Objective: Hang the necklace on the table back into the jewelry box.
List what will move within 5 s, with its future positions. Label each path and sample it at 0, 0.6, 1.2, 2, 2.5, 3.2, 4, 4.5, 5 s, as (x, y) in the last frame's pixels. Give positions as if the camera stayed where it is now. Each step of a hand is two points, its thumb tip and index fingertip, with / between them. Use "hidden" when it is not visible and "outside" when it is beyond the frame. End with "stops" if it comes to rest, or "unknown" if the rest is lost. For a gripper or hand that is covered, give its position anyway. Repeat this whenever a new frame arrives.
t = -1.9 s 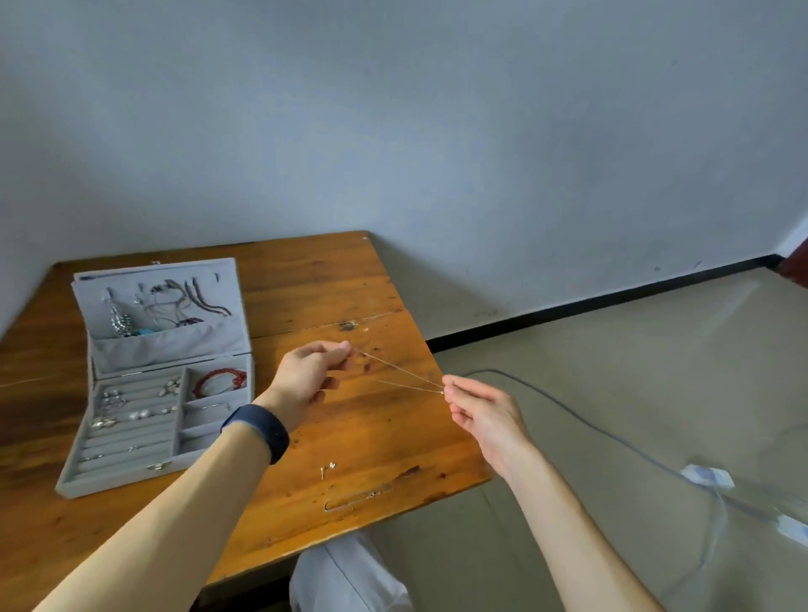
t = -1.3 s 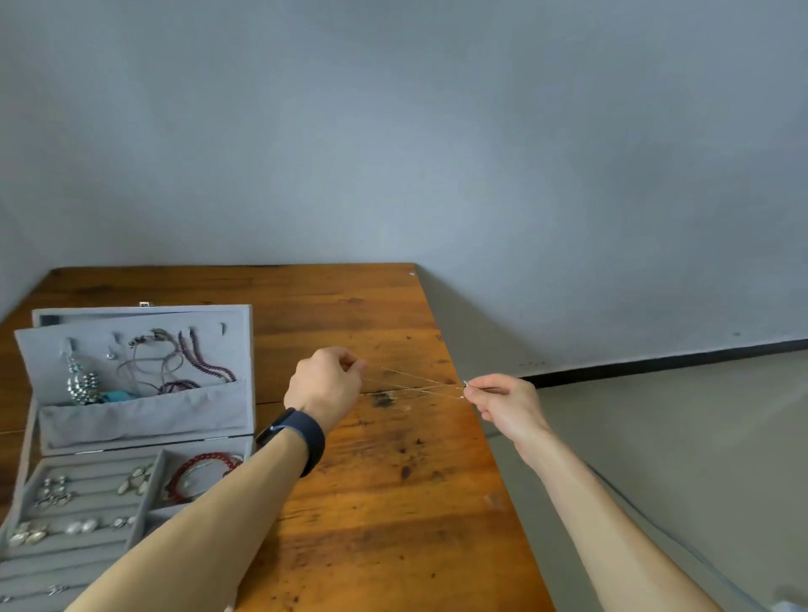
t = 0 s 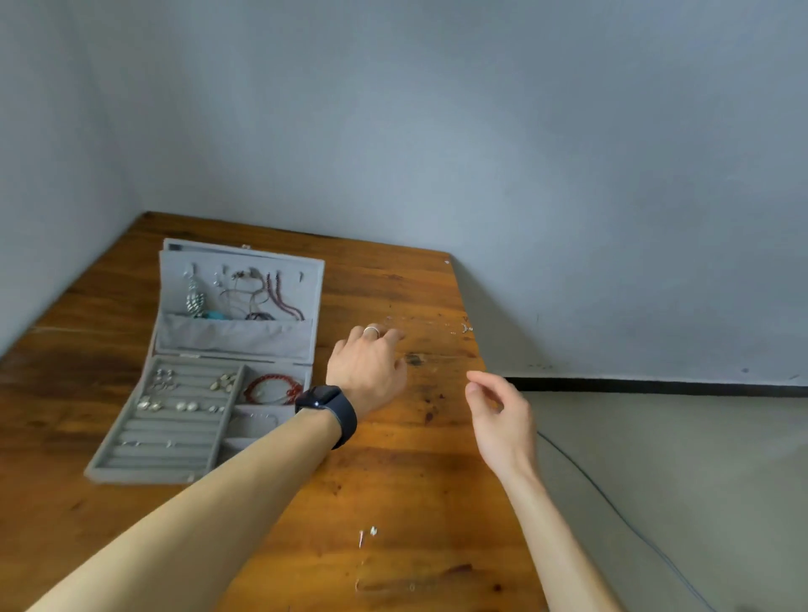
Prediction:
short thin silver chain: (394, 586) (394, 586) (394, 586) outside (412, 579) (460, 404) (453, 341) stops
left hand: (399, 355)/(400, 328) (338, 580)/(346, 514) (331, 593)/(320, 518) outside/(411, 592) (404, 576)/(398, 573) (435, 389)/(436, 392) (431, 324)/(432, 330) (411, 363)/(420, 340) (344, 556)/(352, 507)
right hand: (473, 386)/(466, 375) outside/(446, 596) outside outside (441, 571)/(441, 579) (483, 407)/(482, 406) (474, 340)/(472, 335) (482, 384)/(479, 371) (402, 573)/(398, 556)

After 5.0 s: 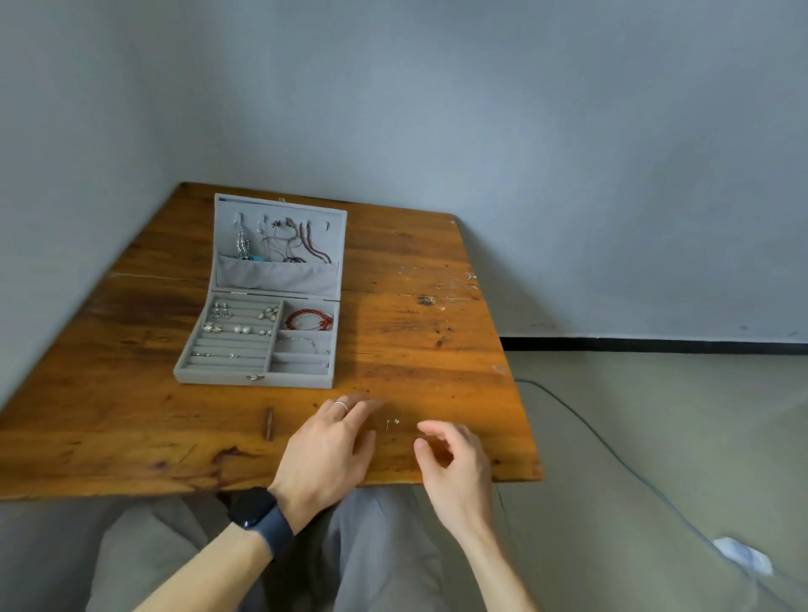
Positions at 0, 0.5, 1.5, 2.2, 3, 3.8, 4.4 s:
small silver earring: (388, 424) (388, 424) hidden (409, 347) (468, 295) (463, 296) (441, 307)
small silver earring: (396, 421) (396, 421) (419, 425) (456, 380) (474, 292) stops
left hand: (374, 429)/(379, 397) (367, 447)/(366, 405) (394, 412)/(376, 413) (414, 343)/(413, 346) (467, 288)/(466, 290) (460, 293)/(461, 289) (392, 335)/(402, 304)
right hand: (420, 444)/(417, 431) (410, 445)/(413, 434) (422, 425)/(422, 421) (457, 384)/(459, 378) (474, 294)/(473, 288) (475, 298)/(474, 289) (430, 350)/(422, 332)

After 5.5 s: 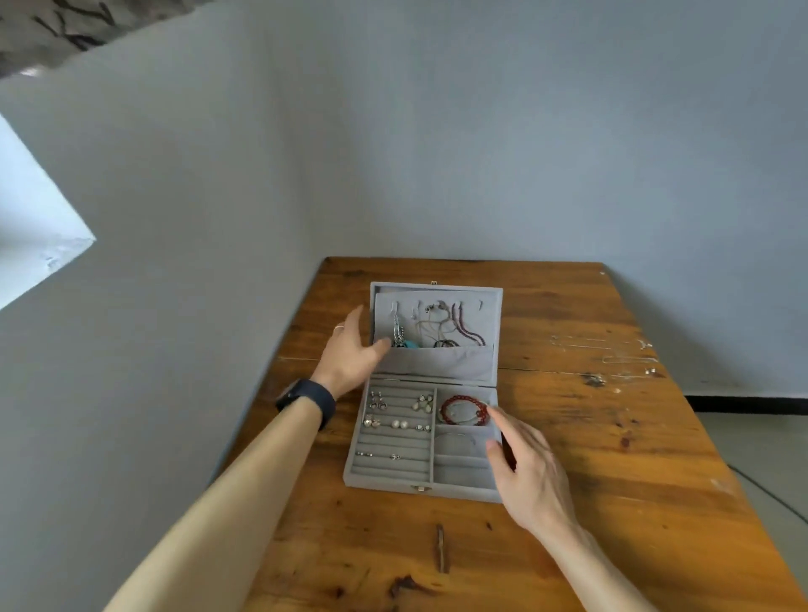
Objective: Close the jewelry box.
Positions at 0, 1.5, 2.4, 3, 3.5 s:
gray jewelry box: (429, 391) (429, 434) (429, 439) (429, 438) (421, 436)
left hand: (388, 339)/(359, 304) (352, 468)/(360, 437) (397, 458)/(390, 416) (394, 459)/(387, 417) (384, 459)/(380, 416)
right hand: (490, 442)/(492, 406) (491, 461)/(511, 433) (469, 476)/(507, 436) (427, 495)/(508, 439) (424, 495)/(500, 439)

